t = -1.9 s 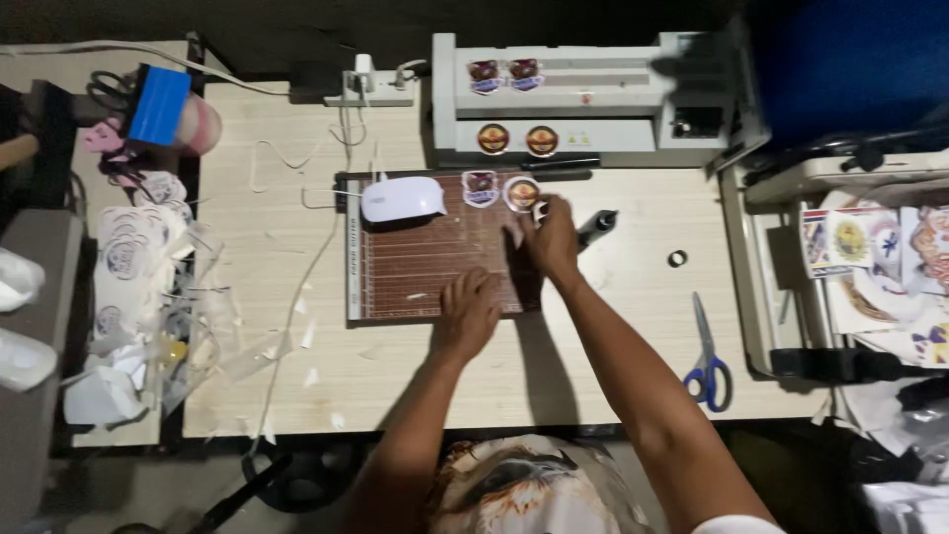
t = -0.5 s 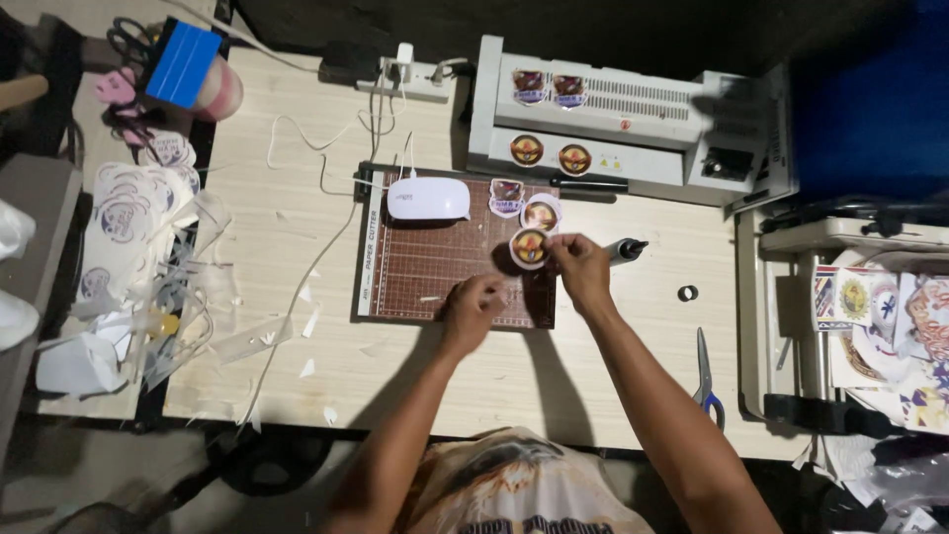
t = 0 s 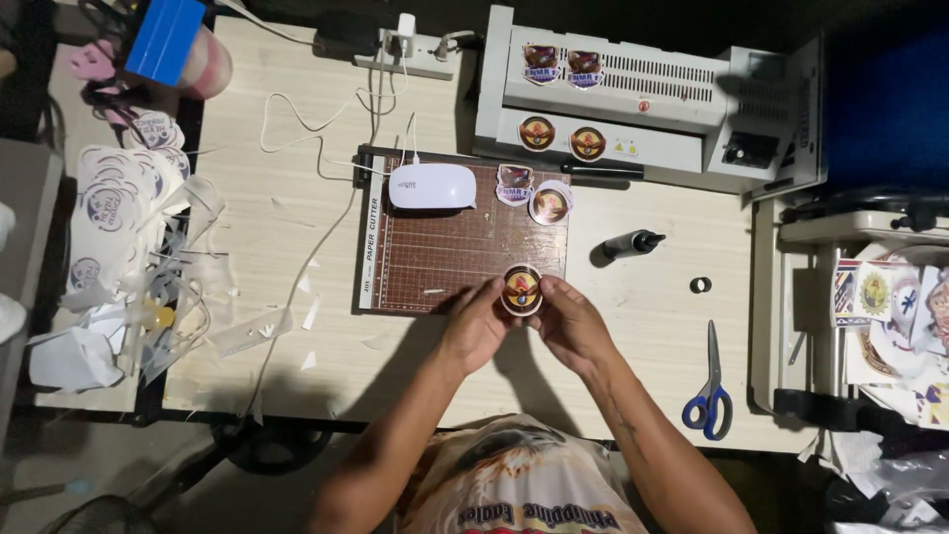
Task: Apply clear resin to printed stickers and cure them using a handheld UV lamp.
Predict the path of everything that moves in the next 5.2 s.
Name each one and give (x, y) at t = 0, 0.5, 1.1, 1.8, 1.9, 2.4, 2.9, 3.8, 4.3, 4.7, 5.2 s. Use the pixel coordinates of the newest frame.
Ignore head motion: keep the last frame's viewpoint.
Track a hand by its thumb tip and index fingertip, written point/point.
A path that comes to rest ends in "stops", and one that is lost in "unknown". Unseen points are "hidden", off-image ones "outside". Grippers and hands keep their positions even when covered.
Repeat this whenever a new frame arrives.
left hand: (497, 280)/(513, 284) (498, 286)/(516, 290) (495, 283)/(510, 287) (492, 277)/(504, 284) (500, 282)/(514, 290) (500, 283)/(509, 291) (505, 290)/(509, 299) (510, 295)/(511, 306) (501, 283)/(509, 293) (490, 277)/(499, 281) (492, 275)/(498, 288)
right hand: (547, 281)/(536, 284) (551, 287)/(540, 291) (552, 292)/(540, 298) (543, 296)/(534, 305) (547, 296)/(534, 304) (557, 282)/(545, 290) (553, 286)/(540, 292) (559, 276)/(543, 284) (552, 289)/(542, 300) (539, 300)/(534, 308) (542, 299)/(535, 309)

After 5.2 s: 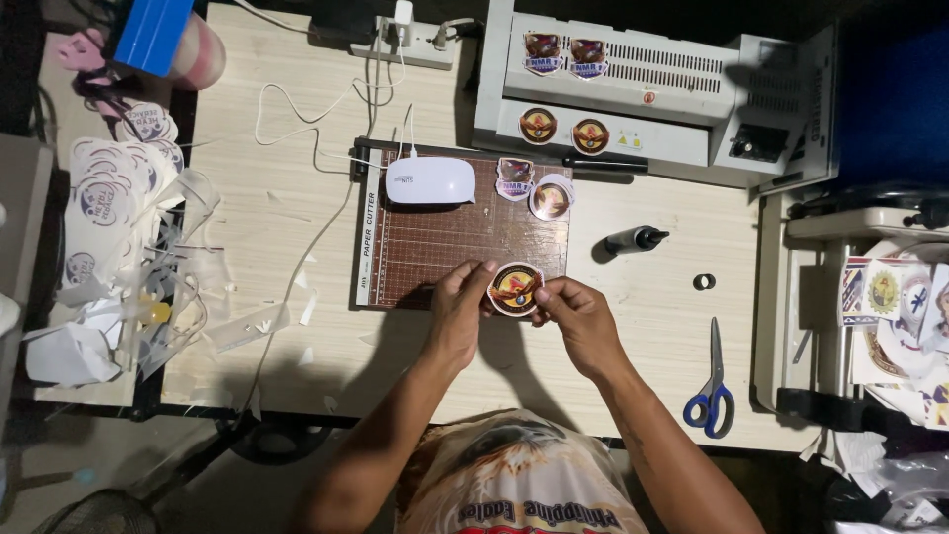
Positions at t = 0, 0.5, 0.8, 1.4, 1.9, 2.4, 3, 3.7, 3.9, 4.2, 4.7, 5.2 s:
left hand: (491, 267)/(497, 280) (492, 266)/(496, 284) (494, 268)/(503, 277) (491, 271)/(507, 278) (504, 282)/(506, 293) (494, 278)/(502, 288) (510, 286)/(508, 300) (513, 291)/(510, 300) (504, 282)/(506, 290) (500, 280)/(505, 284) (491, 273)/(500, 277) (492, 277)/(502, 278)
right hand: (541, 292)/(535, 301) (542, 291)/(535, 298) (547, 290)/(540, 301) (548, 286)/(536, 297) (555, 279)/(542, 279) (555, 273)/(539, 283) (566, 272)/(544, 279) (562, 270)/(552, 279) (558, 272)/(549, 282) (554, 272)/(545, 282) (551, 283)/(542, 296) (558, 272)/(541, 282)

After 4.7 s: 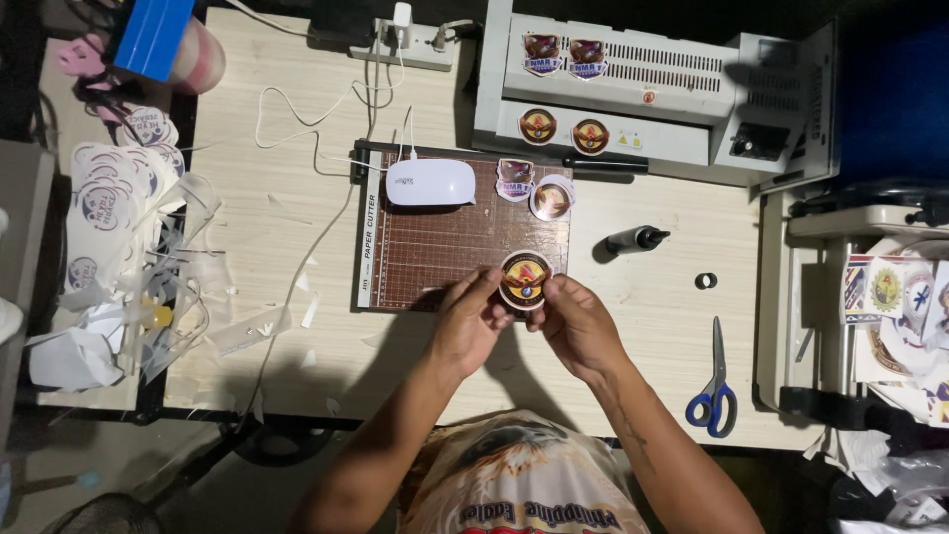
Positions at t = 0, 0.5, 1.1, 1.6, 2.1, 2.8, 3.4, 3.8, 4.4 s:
right hand: (552, 283)/(543, 296) (558, 272)/(541, 282) (545, 286)/(537, 294) (555, 270)/(544, 277) (562, 266)/(538, 270) (545, 290)/(538, 298) (551, 280)/(544, 288) (551, 280)/(539, 285) (550, 278)/(535, 286)

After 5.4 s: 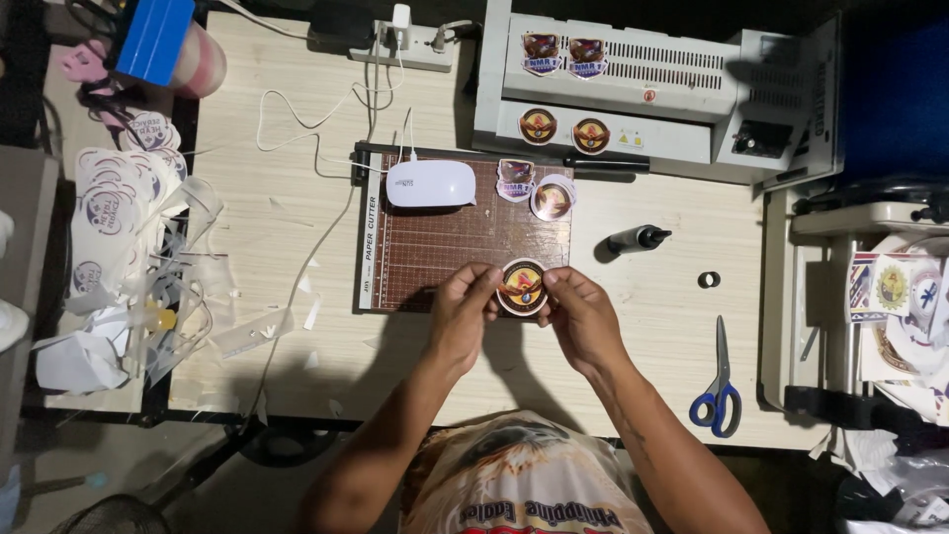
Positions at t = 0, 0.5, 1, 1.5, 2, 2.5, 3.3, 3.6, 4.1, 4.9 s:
black resin bottle: (635, 239) (635, 239) (635, 239) (635, 239) (635, 225) (582, 298) (682, 292) (699, 290) (710, 270) (627, 272)
small black nozzle cap: (666, 233) (666, 233) (666, 233) (666, 233) (663, 216) (566, 294) hidden hidden (606, 257) (606, 257)
left hand: (496, 274)/(501, 279) (493, 271)/(498, 278) (498, 307)/(500, 287) (508, 320)/(503, 284) (507, 325)/(502, 287) (557, 318)/(549, 274) (612, 278)/(615, 270) (607, 263)/(610, 263) (560, 268)/(561, 254) (510, 332)/(507, 294)
right hand: (551, 274)/(543, 284) (546, 279)/(539, 285) (544, 272)/(539, 281) (600, 261)/(638, 242) (616, 247)/(633, 230) (567, 321)/(579, 291) (624, 317)/(643, 294) (633, 319)/(661, 304) (657, 309)/(663, 286) (672, 275)/(647, 263)

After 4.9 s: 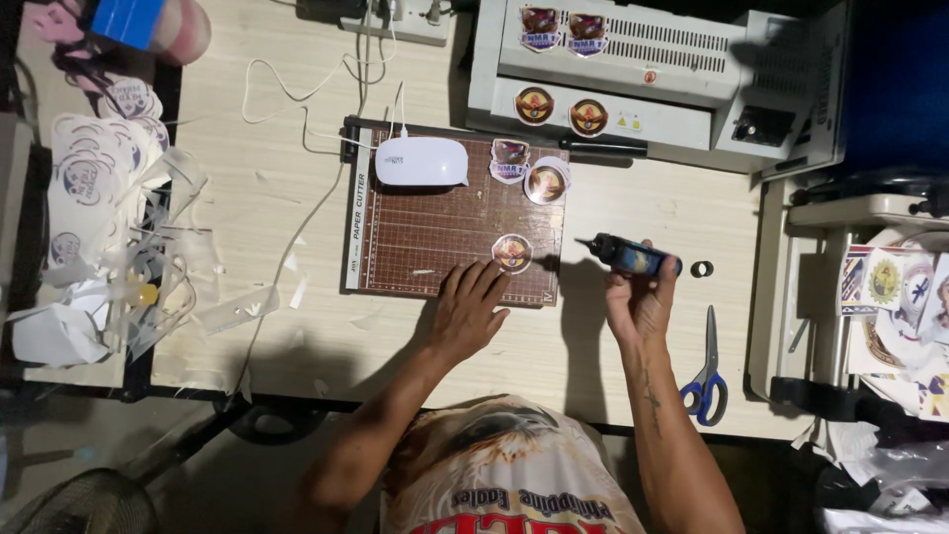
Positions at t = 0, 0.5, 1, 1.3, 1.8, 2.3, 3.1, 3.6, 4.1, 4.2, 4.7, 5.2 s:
black resin bottle: (630, 257) (604, 237) (569, 223) (563, 218) (552, 220) stops
right hand: (675, 260)/(650, 247) (608, 236)/(597, 224) (548, 228)/(557, 217) (545, 222)/(554, 228) (536, 224)/(547, 227) (534, 223)/(543, 232) stops

